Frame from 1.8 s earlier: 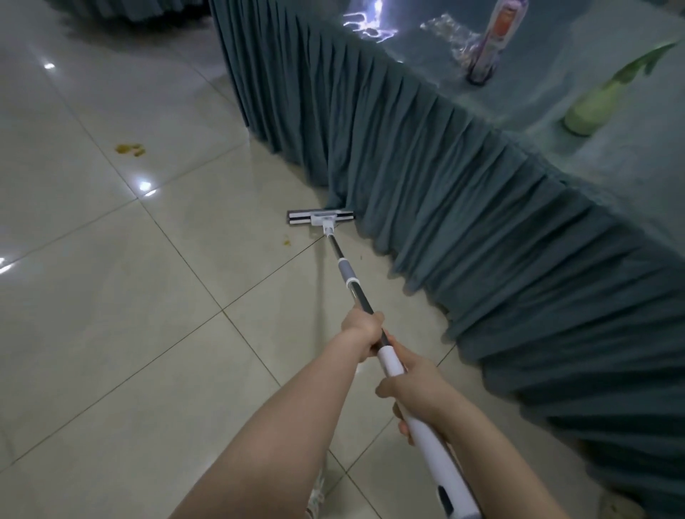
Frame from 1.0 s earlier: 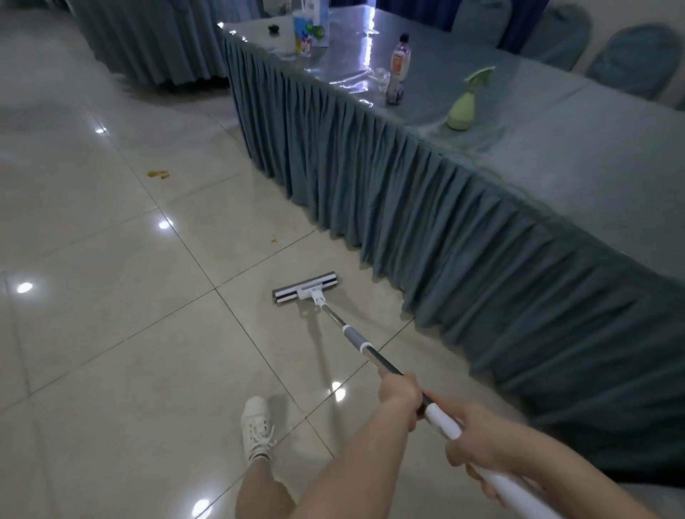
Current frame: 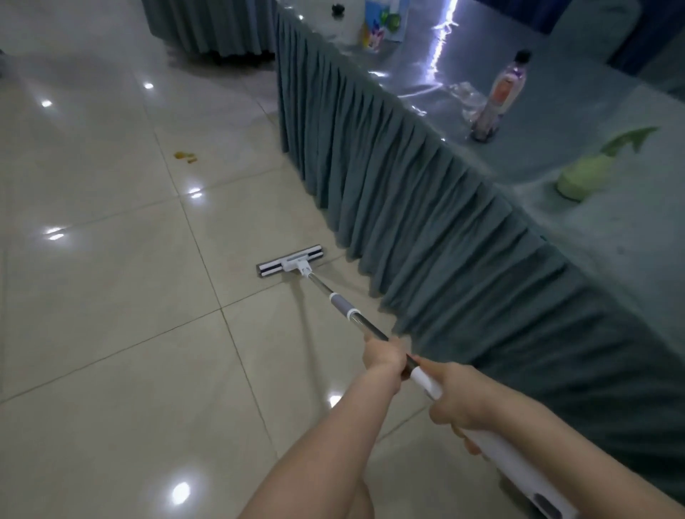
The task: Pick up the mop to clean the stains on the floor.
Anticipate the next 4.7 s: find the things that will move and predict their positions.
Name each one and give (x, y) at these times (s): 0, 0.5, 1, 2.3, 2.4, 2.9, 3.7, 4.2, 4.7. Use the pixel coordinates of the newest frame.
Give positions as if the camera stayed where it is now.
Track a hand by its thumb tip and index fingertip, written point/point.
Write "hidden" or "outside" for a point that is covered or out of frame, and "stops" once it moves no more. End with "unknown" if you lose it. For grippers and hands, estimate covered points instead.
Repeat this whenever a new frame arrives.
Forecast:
white mop with metal pole: (362, 321) (333, 183) (293, 125) (194, 32) (186, 30) (123, 20) (74, 79) outside outside
left hand: (392, 339)/(388, 337) (355, 203)/(355, 205) (310, 141)/(308, 148) (211, 45)/(211, 50) (203, 43)/(203, 49) (141, 36)/(142, 40) (103, 102)/(109, 107) (30, 157)/(38, 161) outside/(2, 277)
right hand: (439, 411)/(406, 363) (387, 207)/(363, 186) (324, 135)/(313, 127) (215, 31)/(210, 34) (207, 30)/(201, 31) (135, 20)/(135, 23) (79, 82)/(81, 86) outside outside

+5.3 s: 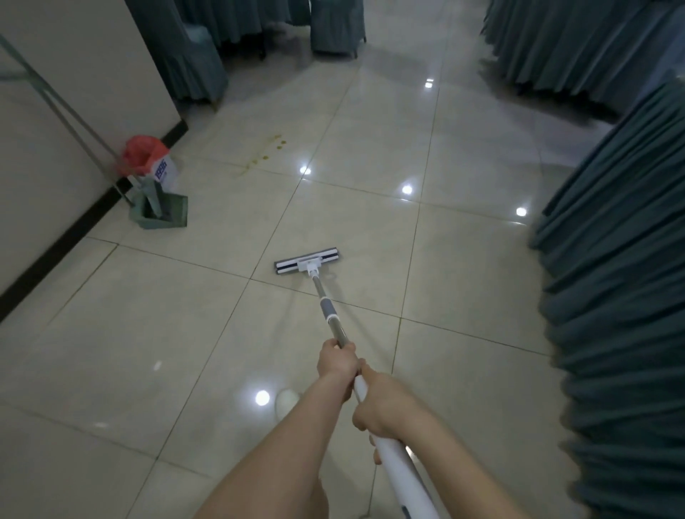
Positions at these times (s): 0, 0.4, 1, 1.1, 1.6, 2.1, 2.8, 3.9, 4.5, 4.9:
white mop with metal pole: (336, 327) (296, 252) (270, 144) (270, 135) (271, 81) (251, 49) (233, 79) (209, 92) (224, 127) (248, 187)
left hand: (351, 345)/(347, 342) (306, 267)/(295, 268) (283, 162)/(287, 164) (283, 152)/(286, 152) (280, 97)/(282, 101) (263, 61)/(264, 67) (246, 94)/(248, 99) (220, 104)/(221, 111) (239, 144)/(240, 150) (266, 202)/(265, 205)
right hand: (363, 412)/(357, 361) (302, 303)/(308, 274) (275, 168)/(278, 159) (273, 157)/(279, 148) (273, 89)/(277, 86) (251, 53)/(255, 53) (232, 89)/(236, 88) (210, 102)/(214, 102) (228, 143)/(232, 133) (274, 213)/(262, 205)

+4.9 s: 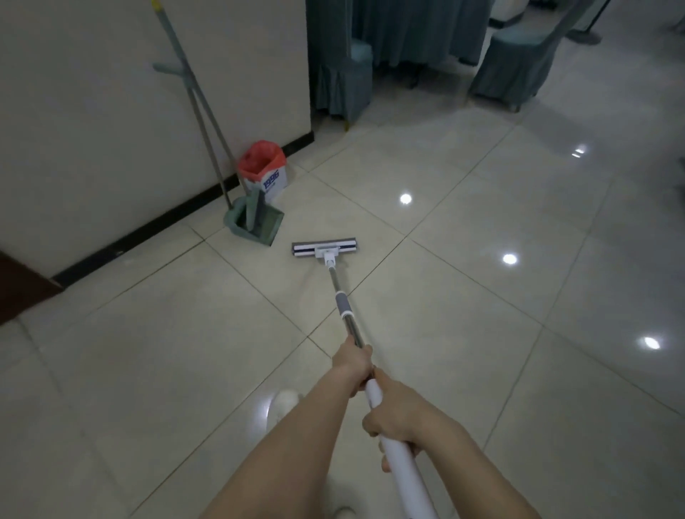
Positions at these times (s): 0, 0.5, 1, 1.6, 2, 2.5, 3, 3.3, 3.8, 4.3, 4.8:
white mop with metal pole: (351, 325) outside outside outside (348, 467) (233, 278) (178, 201) (151, 206) (195, 225) (256, 254) (238, 243)
left hand: (367, 348)/(362, 341) outside/(346, 504) outside outside (368, 460)/(353, 454) (257, 288)/(250, 290) (197, 209)/(193, 215) (171, 217)/(167, 221) (218, 235)/(212, 239) (273, 264)/(272, 262) (251, 285)/(248, 249)
right hand: (375, 427)/(361, 376) outside outside outside outside (285, 321)/(257, 291) (212, 220)/(194, 207) (172, 226)/(168, 212) (234, 245)/(209, 233) (304, 279)/(292, 280) (263, 250)/(248, 262)

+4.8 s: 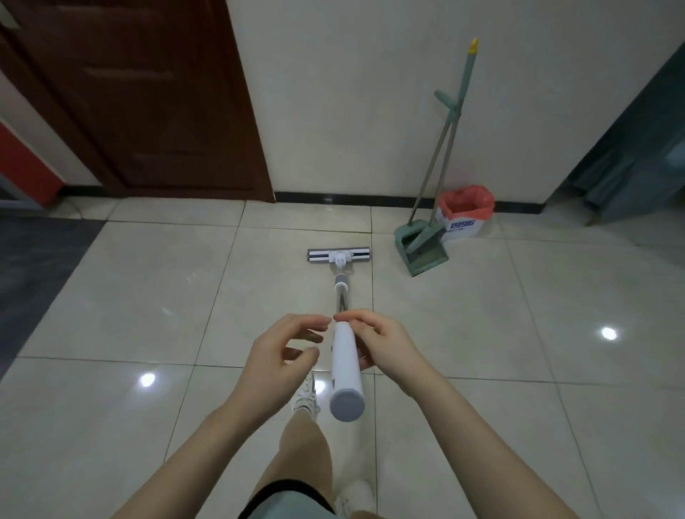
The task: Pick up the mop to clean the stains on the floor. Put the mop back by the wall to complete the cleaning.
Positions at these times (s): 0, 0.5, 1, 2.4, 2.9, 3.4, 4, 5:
white mop with metal pole: (342, 300) (340, 204) (319, 84) (336, 32) (335, 32) (339, 39) stops
green broom and dustpan set: (437, 173) (437, 173) (437, 173) (437, 173) (437, 173) (437, 173) (441, 187) (420, 171)
left hand: (314, 347)/(333, 321) (341, 158)/(337, 135) outside outside outside (421, 54)/(418, 31) (463, 90)/(457, 81) (439, 87)/(436, 85)
right hand: (353, 321)/(335, 321) (334, 188)/(329, 175) (306, 21)/(305, 16) outside outside (459, 27)/(459, 26) (470, 48)/(469, 41) (441, 32)/(445, 30)

